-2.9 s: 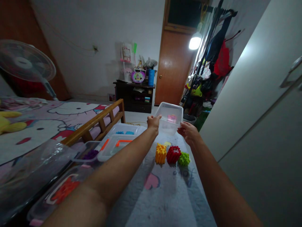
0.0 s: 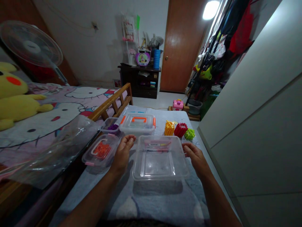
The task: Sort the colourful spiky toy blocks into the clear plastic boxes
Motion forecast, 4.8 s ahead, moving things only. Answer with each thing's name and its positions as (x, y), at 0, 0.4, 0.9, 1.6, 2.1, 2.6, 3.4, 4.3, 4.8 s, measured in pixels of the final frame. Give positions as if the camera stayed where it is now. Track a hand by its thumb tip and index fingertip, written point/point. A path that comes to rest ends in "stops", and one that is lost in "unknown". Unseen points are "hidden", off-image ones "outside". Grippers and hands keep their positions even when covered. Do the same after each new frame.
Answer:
stack of yellow spiky blocks: (170, 125) (170, 125) (170, 125) (169, 125) (169, 126) (169, 126) (168, 122) (147, 157) (146, 156)
left hand: (134, 139)/(134, 138) (138, 142)/(141, 143) (141, 145)/(141, 144) (134, 142)/(137, 144) (139, 148)/(139, 139) (139, 147)/(139, 139) (126, 146)/(130, 142) (130, 150)/(132, 145) (131, 152)/(133, 147)
right hand: (183, 145)/(181, 146) (179, 128)/(176, 122) (171, 133)/(166, 117) (172, 131)/(164, 119) (172, 131)/(165, 119) (172, 131)/(165, 120) (169, 129)/(165, 113) (149, 166)/(145, 151) (147, 163)/(145, 151)

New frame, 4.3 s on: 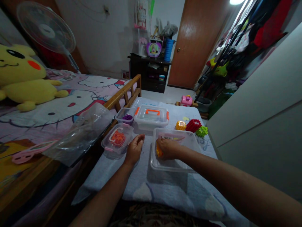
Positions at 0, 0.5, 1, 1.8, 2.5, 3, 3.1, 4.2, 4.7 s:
left hand: (143, 141)/(144, 136) (145, 142)/(145, 138) (145, 143)/(146, 139) (145, 143)/(146, 140) (146, 143)/(147, 141) stops
right hand: (162, 157)/(157, 143) (160, 154)/(157, 143) (166, 151)/(161, 139) (170, 164)/(164, 165) (175, 159)/(170, 161) stops

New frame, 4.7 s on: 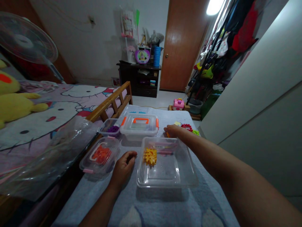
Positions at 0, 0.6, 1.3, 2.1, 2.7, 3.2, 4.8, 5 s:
stack of yellow spiky blocks with white window: hidden (167, 126) (164, 171) (163, 172) (164, 172) (160, 170) (151, 173) (150, 173)

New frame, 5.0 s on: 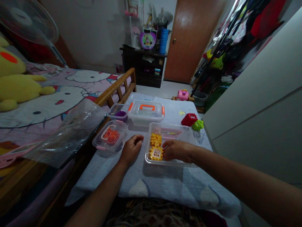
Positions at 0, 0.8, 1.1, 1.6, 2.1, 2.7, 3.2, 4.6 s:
stack of red spiky blocks with white window: hidden (191, 118) (189, 119) (188, 119) (188, 119) (191, 111) (169, 146) (167, 142)

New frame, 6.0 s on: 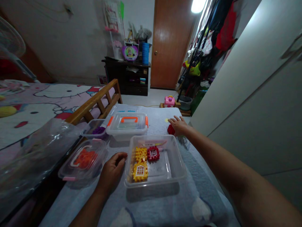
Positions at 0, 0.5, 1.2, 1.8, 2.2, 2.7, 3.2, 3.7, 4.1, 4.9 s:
stack of red spiky blocks: (171, 129) (170, 129) (170, 130) (165, 126) (156, 167) (155, 170) stops
right hand: (174, 137)/(167, 122) (172, 137)/(168, 128) (170, 136)/(168, 129) (168, 135)/(163, 122) (165, 177)/(156, 164) (164, 178)/(155, 168) (160, 175)/(154, 167) (166, 178)/(155, 169) (168, 179)/(155, 169) (164, 180)/(158, 174)

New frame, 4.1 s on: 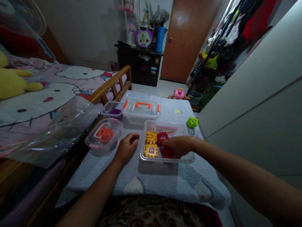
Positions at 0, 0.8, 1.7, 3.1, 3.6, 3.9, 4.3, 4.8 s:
flat red spiky block: hidden hidden (164, 150) (163, 150) (164, 149) (164, 141) (163, 139) (163, 137)
right hand: (176, 161)/(164, 151) (172, 161)/(166, 156) (173, 153)/(168, 153) (168, 155)/(165, 150) (171, 153)/(166, 149) (168, 141)/(166, 138) (168, 140)/(166, 137) (166, 141)/(167, 135)

